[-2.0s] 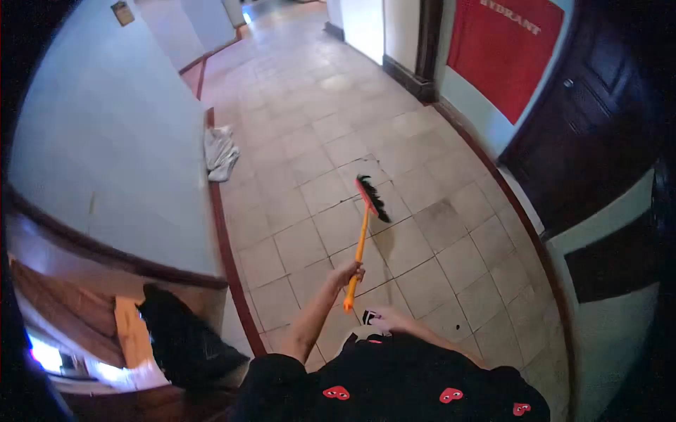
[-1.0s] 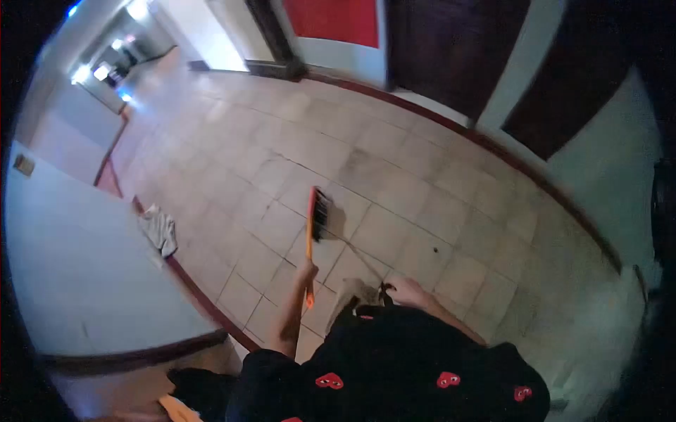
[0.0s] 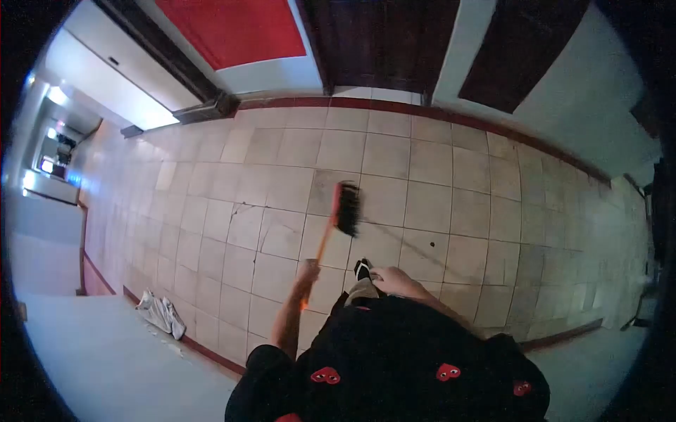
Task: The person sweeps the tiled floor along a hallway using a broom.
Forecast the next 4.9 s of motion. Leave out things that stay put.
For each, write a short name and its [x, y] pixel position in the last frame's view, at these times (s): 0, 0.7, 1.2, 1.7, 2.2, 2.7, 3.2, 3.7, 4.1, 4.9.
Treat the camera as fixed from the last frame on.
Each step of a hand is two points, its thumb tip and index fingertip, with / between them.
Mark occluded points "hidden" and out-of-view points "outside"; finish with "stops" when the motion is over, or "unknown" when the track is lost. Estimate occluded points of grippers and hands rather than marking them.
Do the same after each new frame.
broom with orange handle and black bristles: [325, 241] [408, 186] [370, 156] [346, 116] [416, 91] [326, 92] [374, 77] [273, 119] [291, 78] [230, 97]
left hand: [317, 265]/[317, 267] [385, 208]/[390, 203] [355, 172]/[358, 172] [337, 134]/[337, 134] [397, 94]/[396, 96] [327, 102]/[328, 106] [372, 90]/[371, 91] [282, 125]/[281, 129] [291, 93]/[291, 95] [240, 92]/[245, 95]
right hand: [376, 281]/[373, 272] [388, 225]/[388, 222] [412, 173]/[409, 170] [412, 153]/[407, 153] [393, 100]/[394, 99] [406, 76]/[402, 77] [392, 81]/[388, 83] [331, 83]/[329, 86] [315, 83]/[312, 86] [256, 89]/[262, 93]

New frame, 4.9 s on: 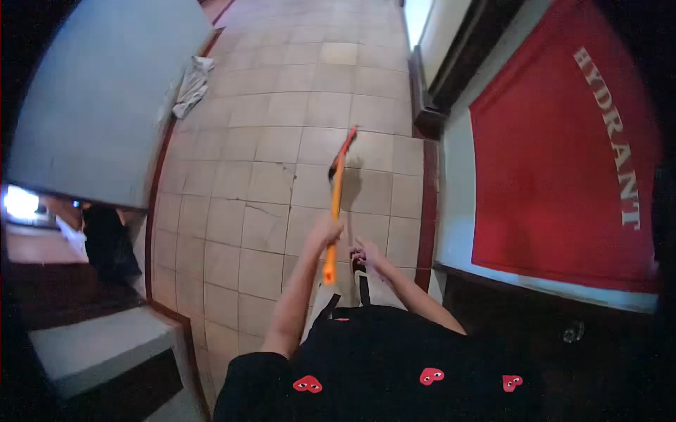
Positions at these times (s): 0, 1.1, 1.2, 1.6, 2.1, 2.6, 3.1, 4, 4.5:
broom with orange handle and black bristles: [336, 200] [292, 322] [295, 297] [330, 149] [231, 230] [228, 205] [173, 196] [200, 121] [119, 188]
left hand: [339, 221]/[338, 228] [304, 308]/[295, 296] [302, 295]/[293, 283] [318, 239]/[318, 231] [242, 242]/[237, 233] [223, 262]/[222, 255] [173, 223]/[171, 212] [155, 177]/[156, 169] [125, 183]/[128, 184]
right hand: [359, 237]/[353, 246] [319, 305]/[321, 304] [317, 289]/[319, 288] [351, 161]/[352, 161] [254, 219]/[251, 218] [246, 202]/[248, 202] [187, 188]/[187, 187] [206, 132]/[210, 131] [123, 185]/[128, 186]

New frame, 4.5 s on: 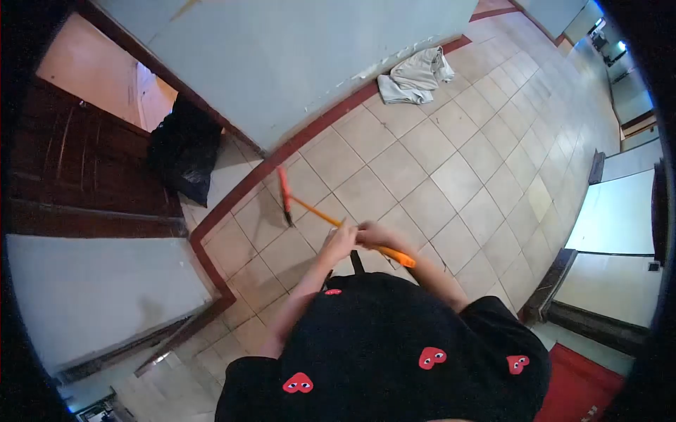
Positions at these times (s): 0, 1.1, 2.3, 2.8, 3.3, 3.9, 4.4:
broom with orange handle and black bristles: [332, 220] [315, 148] [285, 170] [287, 209] [469, 164] [443, 148] [512, 119]
left hand: [352, 229]/[346, 221] [310, 174]/[310, 173] [259, 198]/[257, 202] [276, 222]/[274, 226] [456, 171]/[452, 172] [429, 147]/[429, 146] [501, 115]/[499, 115]
right hand: [351, 236]/[355, 242] [624, 308]/[611, 301] [603, 320]/[591, 311] [546, 410]/[533, 397] [577, 393]/[569, 384] [627, 319]/[620, 315] [649, 226]/[640, 223]

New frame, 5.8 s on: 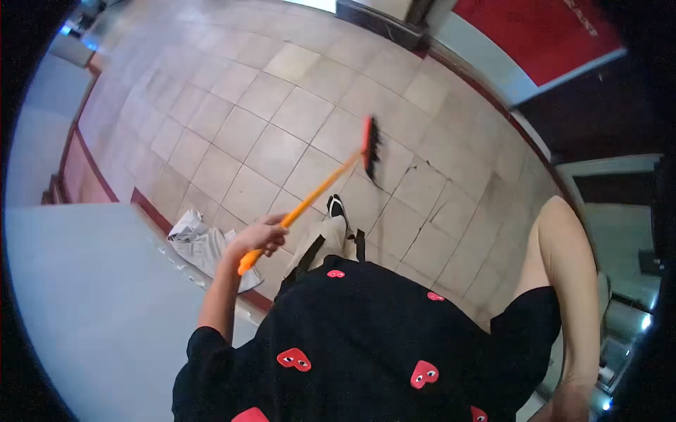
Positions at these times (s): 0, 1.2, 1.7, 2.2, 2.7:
broom with orange handle and black bristles: [318, 193] [241, 105] [366, 112] [277, 54] [377, 29]
left hand: [286, 233]/[292, 221] [221, 140]/[225, 129] [333, 123]/[339, 121] [271, 82]/[270, 82] [343, 31]/[347, 36]
right hand: outside [292, 149]/[294, 152] [331, 135]/[336, 136] [348, 76]/[347, 76] [359, 32]/[361, 35]

